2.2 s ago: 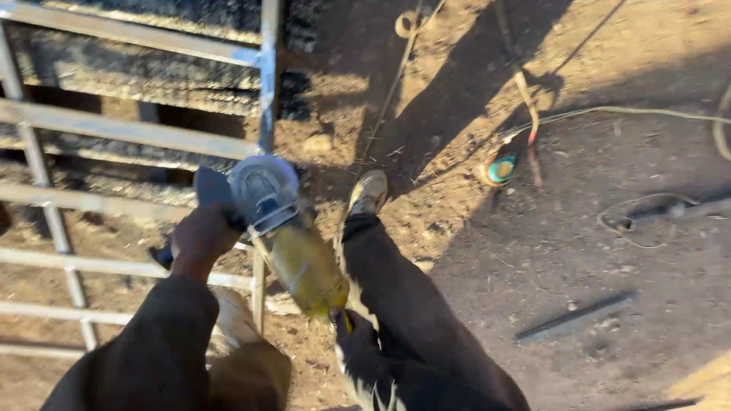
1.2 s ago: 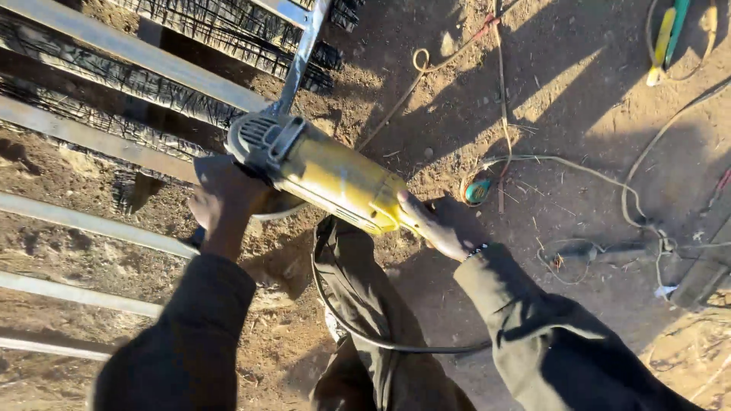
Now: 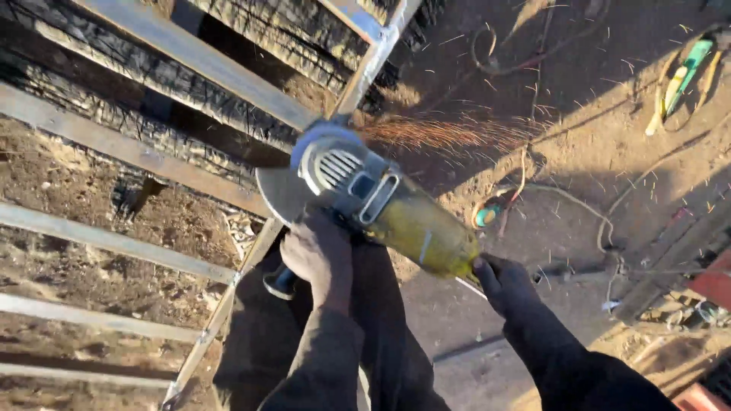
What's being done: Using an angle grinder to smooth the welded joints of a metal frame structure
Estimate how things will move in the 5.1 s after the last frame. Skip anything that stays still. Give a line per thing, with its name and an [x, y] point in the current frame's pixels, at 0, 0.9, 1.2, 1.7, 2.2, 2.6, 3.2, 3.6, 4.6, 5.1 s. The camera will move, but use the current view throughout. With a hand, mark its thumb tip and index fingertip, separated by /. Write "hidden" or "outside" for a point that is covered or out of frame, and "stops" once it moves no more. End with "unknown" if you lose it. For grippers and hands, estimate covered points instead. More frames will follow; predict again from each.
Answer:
yellow and grey angle grinder: [386, 208] [387, 205] [383, 202] [385, 208] [380, 204] [339, 160] [361, 164] [351, 243] [358, 252] [357, 256]
left hand: [326, 210]/[324, 220] [317, 209]/[319, 221] [309, 203]/[310, 211] [300, 218]/[299, 226] [309, 206]/[313, 222] [273, 174]/[278, 192] [298, 177]/[297, 192] [299, 266]/[305, 276] [302, 284]/[313, 290] [300, 290]/[311, 296]
right hand: [475, 259]/[472, 270] [472, 259]/[470, 273] [458, 262]/[455, 284] [469, 260]/[466, 283] [460, 251]/[456, 262] [438, 197]/[438, 206] [456, 206]/[455, 222] [440, 258]/[446, 253] [455, 263]/[460, 265] [453, 264]/[460, 264]

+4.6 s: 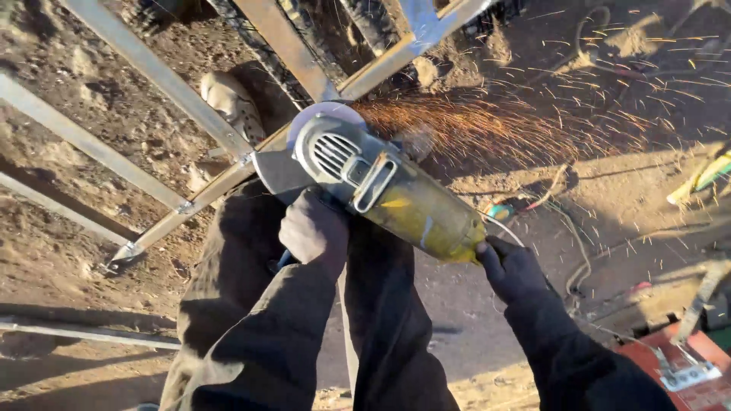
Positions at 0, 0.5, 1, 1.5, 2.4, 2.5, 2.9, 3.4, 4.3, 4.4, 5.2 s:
yellow and grey angle grinder: [386, 192] [383, 195] [389, 192] [391, 182] [385, 199] [380, 193] [378, 190] [373, 193] [361, 202] [364, 187] [369, 160]
left hand: [318, 198]/[327, 209] [313, 204]/[322, 215] [318, 200]/[326, 212] [322, 197]/[329, 208] [320, 204]/[326, 221] [317, 191]/[319, 207] [310, 171]/[311, 191] [306, 182]/[305, 201] [305, 200]/[303, 215] [312, 173]/[312, 185] [304, 170]/[294, 176]
right hand: [477, 243]/[475, 248] [474, 243]/[475, 247] [475, 246]/[473, 246] [487, 231]/[489, 230] [474, 248]/[470, 250] [459, 251]/[454, 254] [448, 256]/[438, 271] [452, 252]/[443, 266] [445, 254]/[444, 251] [437, 251]/[438, 249] [452, 226]/[448, 231]

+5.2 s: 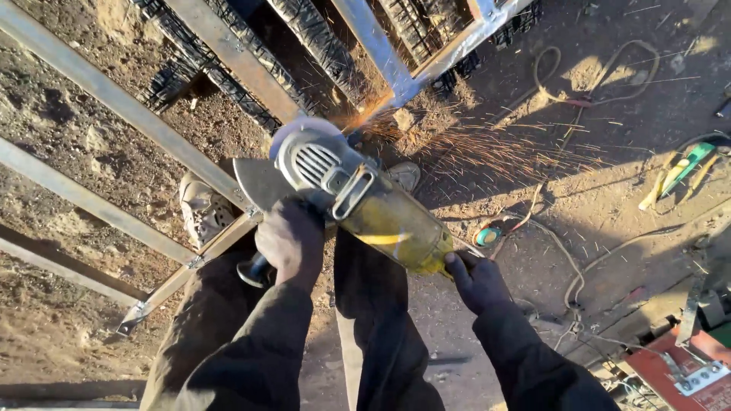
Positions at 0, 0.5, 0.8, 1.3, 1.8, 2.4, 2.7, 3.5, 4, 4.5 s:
yellow and grey angle grinder: [363, 201] [356, 183] [365, 209] [306, 110] [315, 111] [320, 131] [316, 147] [344, 252] [338, 249] [257, 85]
left hand: [304, 216]/[296, 223] [291, 189]/[301, 199] [296, 218]/[300, 231] [228, 137]/[240, 142] [245, 130]/[255, 140] [237, 146]/[255, 158] [213, 141]/[227, 155] [279, 248]/[283, 255] [294, 233]/[276, 233] [177, 98]/[170, 87]
right hand: [446, 254]/[443, 259] [444, 230]/[442, 239] [449, 257]/[450, 266] [410, 155]/[415, 172] [417, 162]/[428, 192] [415, 185]/[415, 206] [416, 215]/[413, 238] [404, 322]/[396, 342] [394, 310]/[387, 314] [355, 181]/[369, 183]

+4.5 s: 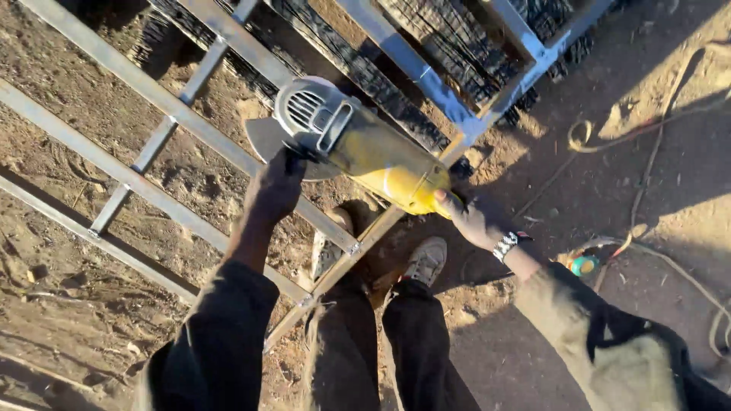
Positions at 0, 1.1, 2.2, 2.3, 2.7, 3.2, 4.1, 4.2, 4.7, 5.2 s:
yellow and grey angle grinder: [358, 146] [324, 115] [390, 188] [399, 198] [319, 110] [353, 151] [430, 228] [405, 198] [404, 199] [282, 91]
left hand: [307, 163]/[300, 156] [269, 134]/[259, 124] [337, 199]/[326, 189] [347, 204]/[336, 193] [265, 131]/[252, 122] [303, 172]/[294, 169] [378, 247]/[367, 234] [356, 223]/[343, 210] [356, 219]/[345, 209] [220, 105]/[211, 104]
right hand: [441, 216]/[454, 218] [403, 170]/[416, 201] [474, 246]/[484, 283] [480, 258]/[491, 290] [414, 166]/[431, 198] [449, 198]/[465, 222] [509, 279]/[516, 302] [488, 246]/[490, 264] [499, 245]/[504, 256] [364, 146]/[375, 174]

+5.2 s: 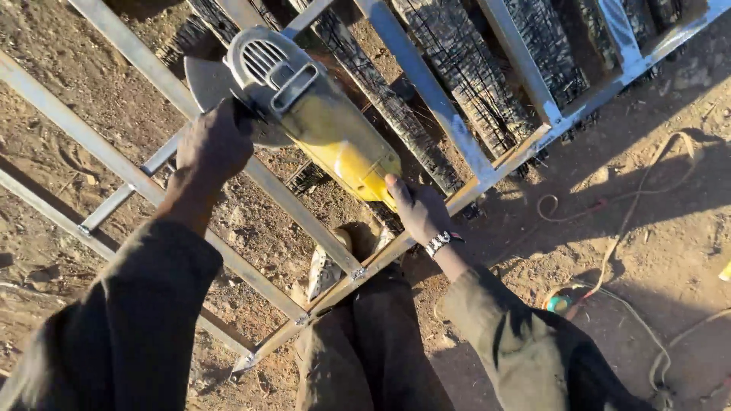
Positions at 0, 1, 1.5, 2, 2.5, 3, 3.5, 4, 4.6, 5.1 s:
yellow and grey angle grinder: [314, 118] [310, 139] [281, 81] [269, 130] [286, 138] [309, 130] [318, 141] [366, 74] [353, 64] [368, 57]
left hand: [251, 124]/[239, 121] [254, 148]/[248, 140] [216, 91]/[206, 90] [206, 125]/[194, 118] [224, 142]/[215, 138] [246, 129]/[242, 120] [255, 147]/[247, 142] [299, 77]/[285, 68] [283, 62]/[272, 53] [302, 59]/[296, 53]
right hand: [386, 182]/[390, 205] [381, 206]/[387, 229] [359, 149]/[368, 196] [332, 200]/[337, 243] [356, 200]/[365, 242] [372, 203]/[373, 238] [386, 199]/[389, 232] [430, 140]/[429, 193] [419, 138]/[412, 184] [432, 130]/[423, 170]

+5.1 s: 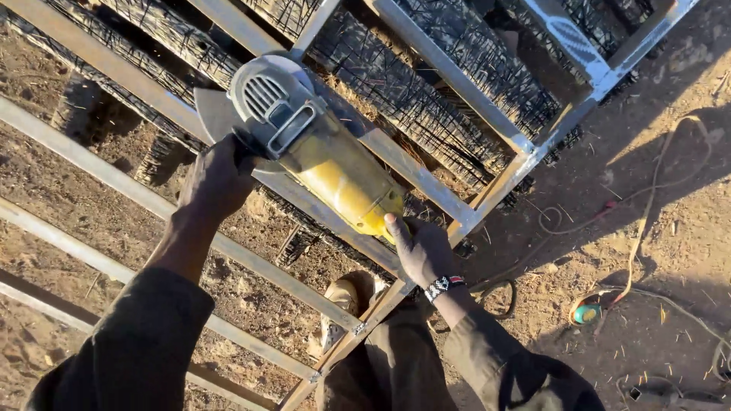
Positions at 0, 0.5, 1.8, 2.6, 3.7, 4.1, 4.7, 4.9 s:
yellow and grey angle grinder: [314, 148] [326, 162] [333, 147] [331, 127] [443, 345] [394, 395] [379, 407] [389, 391]
left hand: [255, 161]/[249, 156] [272, 168]/[264, 160] [273, 164]/[267, 159] [269, 138]/[259, 140] [387, 330]/[383, 330] [344, 404]/[335, 394] outside [352, 405]/[336, 389]
right hand: [386, 212]/[392, 239] [401, 221]/[408, 258] [408, 204]/[420, 244] [412, 190]/[419, 229] outside outside outside outside

